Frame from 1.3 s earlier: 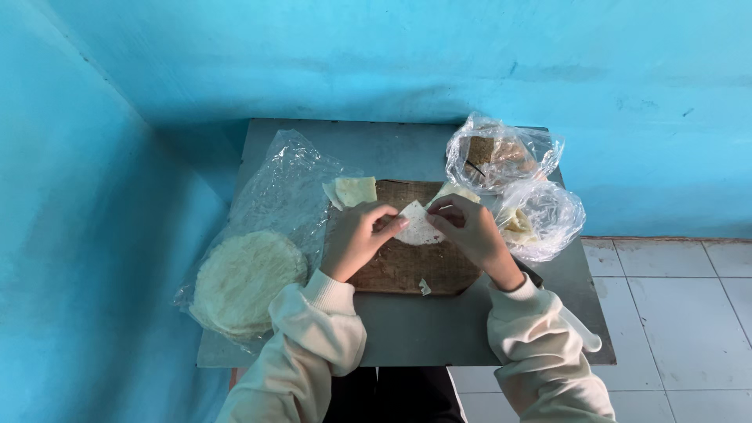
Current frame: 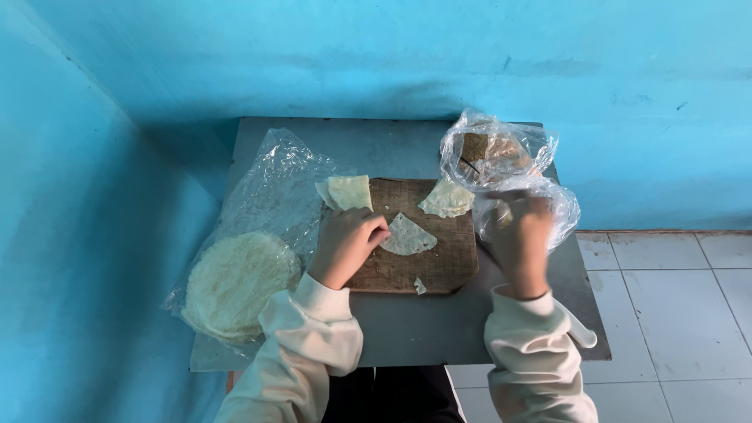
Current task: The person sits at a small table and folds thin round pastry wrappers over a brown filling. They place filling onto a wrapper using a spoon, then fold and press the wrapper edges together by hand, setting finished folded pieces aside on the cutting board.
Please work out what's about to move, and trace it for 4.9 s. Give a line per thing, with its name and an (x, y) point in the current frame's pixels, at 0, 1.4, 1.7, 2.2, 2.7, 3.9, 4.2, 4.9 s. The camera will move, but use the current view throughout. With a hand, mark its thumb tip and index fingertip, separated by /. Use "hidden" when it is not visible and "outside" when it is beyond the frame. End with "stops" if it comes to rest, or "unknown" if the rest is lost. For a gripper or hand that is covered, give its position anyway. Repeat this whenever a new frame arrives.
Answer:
right hand: (498, 209)/(490, 199) (446, 229)/(423, 219) (431, 230)/(412, 213) (416, 238)/(404, 214) (425, 230)/(414, 207) (563, 186)/(518, 206) (557, 191)/(511, 205) (441, 245)/(445, 235)

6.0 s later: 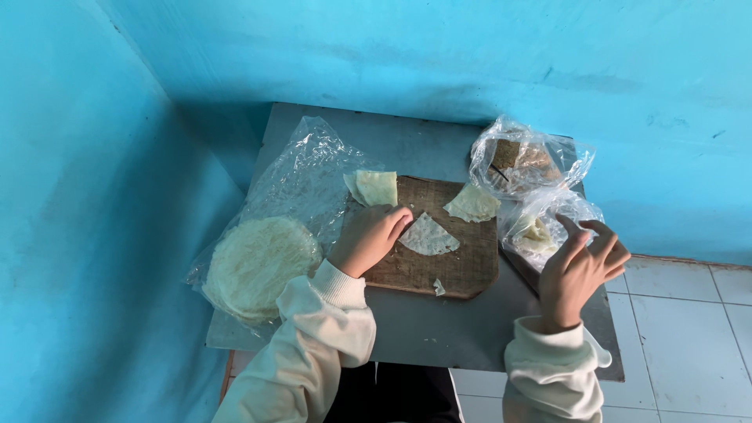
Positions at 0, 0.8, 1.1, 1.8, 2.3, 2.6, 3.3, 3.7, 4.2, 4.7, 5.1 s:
small black spoon: (499, 173) (499, 173) (499, 173) (499, 173) (499, 173) (499, 173) (499, 173) (508, 167) (518, 160) (520, 166) (521, 171)
right hand: (582, 235)/(559, 218) (572, 226)/(541, 236) (592, 231)/(554, 230) (435, 255)/(413, 238) (417, 262)/(407, 237) (412, 266)/(409, 237) (455, 245)/(456, 244) (504, 174)/(535, 162) (525, 165)/(540, 158) (505, 166)/(519, 159) (506, 164)/(528, 159)

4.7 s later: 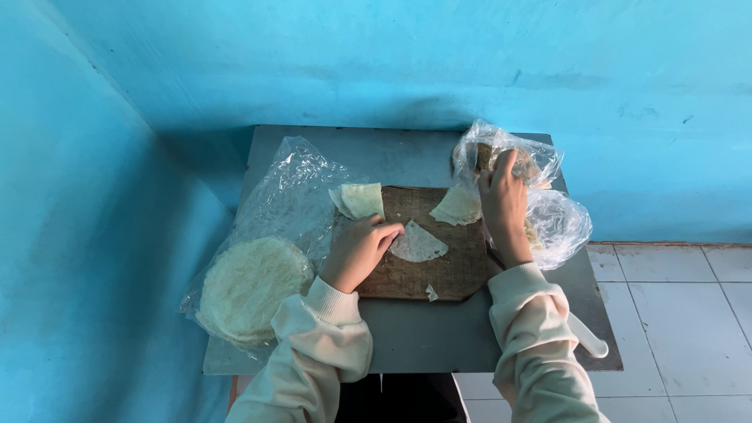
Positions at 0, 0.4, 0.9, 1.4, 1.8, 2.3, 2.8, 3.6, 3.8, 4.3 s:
small black spoon: (502, 166) (504, 170) (507, 176) (453, 234) (438, 241) (437, 242) (440, 240) (508, 182) (483, 174) (479, 178)
left hand: (394, 236)/(399, 231) (395, 237)/(399, 232) (398, 233)/(398, 231) (390, 224)/(388, 220) (389, 226)/(388, 222) (391, 228)/(390, 224) (389, 231)/(389, 229) (391, 232)/(389, 231) (391, 232)/(389, 231) (388, 257)/(384, 243)
right hand: (489, 167)/(501, 159) (489, 165)/(509, 158) (522, 181)/(546, 183) (481, 238)/(499, 234) (467, 247)/(484, 241) (478, 255)/(476, 247) (483, 269)/(473, 252) (513, 200)/(527, 205) (482, 184)/(504, 179) (448, 264)/(448, 236)

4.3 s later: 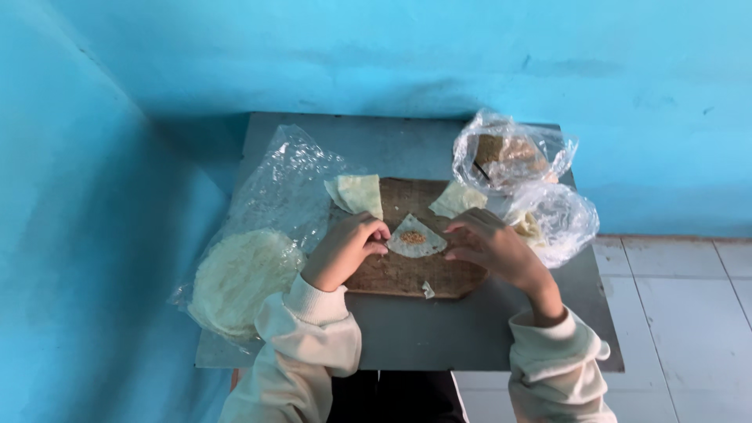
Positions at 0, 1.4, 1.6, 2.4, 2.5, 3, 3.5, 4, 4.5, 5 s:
left hand: (388, 249)/(384, 235) (391, 230)/(383, 227) (391, 231)/(384, 228) (396, 238)/(386, 240) (400, 242)/(389, 242) (400, 247)/(401, 239) (408, 243)/(407, 236) (415, 244)/(414, 237) (401, 250)/(404, 239) (408, 248)/(406, 243)
right hand: (449, 258)/(450, 230) (453, 237)/(449, 237) (449, 238)/(447, 235) (449, 234)/(444, 219) (450, 236)/(445, 218) (443, 243)/(436, 231) (433, 240)/(428, 227) (428, 241)/(427, 215) (429, 247)/(456, 210) (432, 256)/(428, 237)

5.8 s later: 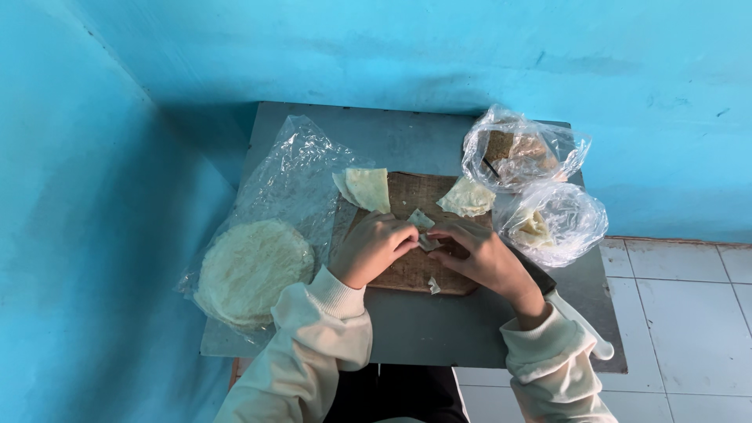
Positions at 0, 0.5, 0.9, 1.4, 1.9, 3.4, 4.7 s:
left hand: (416, 244)/(411, 239) (416, 232)/(411, 228) (414, 232)/(407, 223) (410, 237)/(408, 232) (410, 240)/(411, 236) (414, 234)/(414, 227) (412, 232)/(414, 224)
right hand: (435, 257)/(432, 231) (438, 237)/(436, 224) (436, 234)/(438, 223) (438, 244)/(435, 231) (439, 243)/(434, 229) (433, 238)/(434, 224) (436, 226)/(429, 214)

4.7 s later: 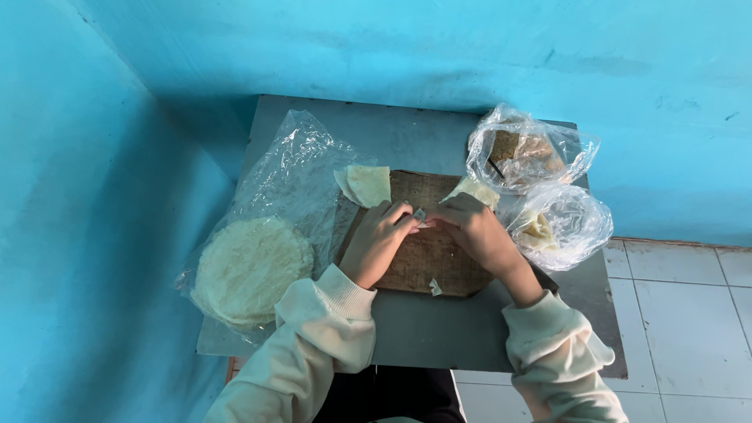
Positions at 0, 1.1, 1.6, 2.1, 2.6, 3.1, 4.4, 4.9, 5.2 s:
thin wedge-shaped pastry wrapper: (422, 220) (426, 219) (424, 217) (425, 217) (423, 216) (425, 212) (421, 208) stops
left hand: (413, 230)/(414, 223) (414, 227)/(415, 220) (417, 226)/(412, 222) (422, 221)/(416, 219) (417, 219)/(413, 216) (419, 217)/(414, 213) (417, 212)/(414, 206) (411, 210)/(412, 204) (410, 211)/(410, 197)
right hand: (437, 226)/(430, 213) (445, 226)/(444, 216) (435, 233)/(430, 220) (434, 223)/(430, 212) (431, 227)/(433, 213) (437, 213)/(430, 204) (433, 216)/(430, 204) (432, 215)/(431, 204) (434, 215)/(429, 197)

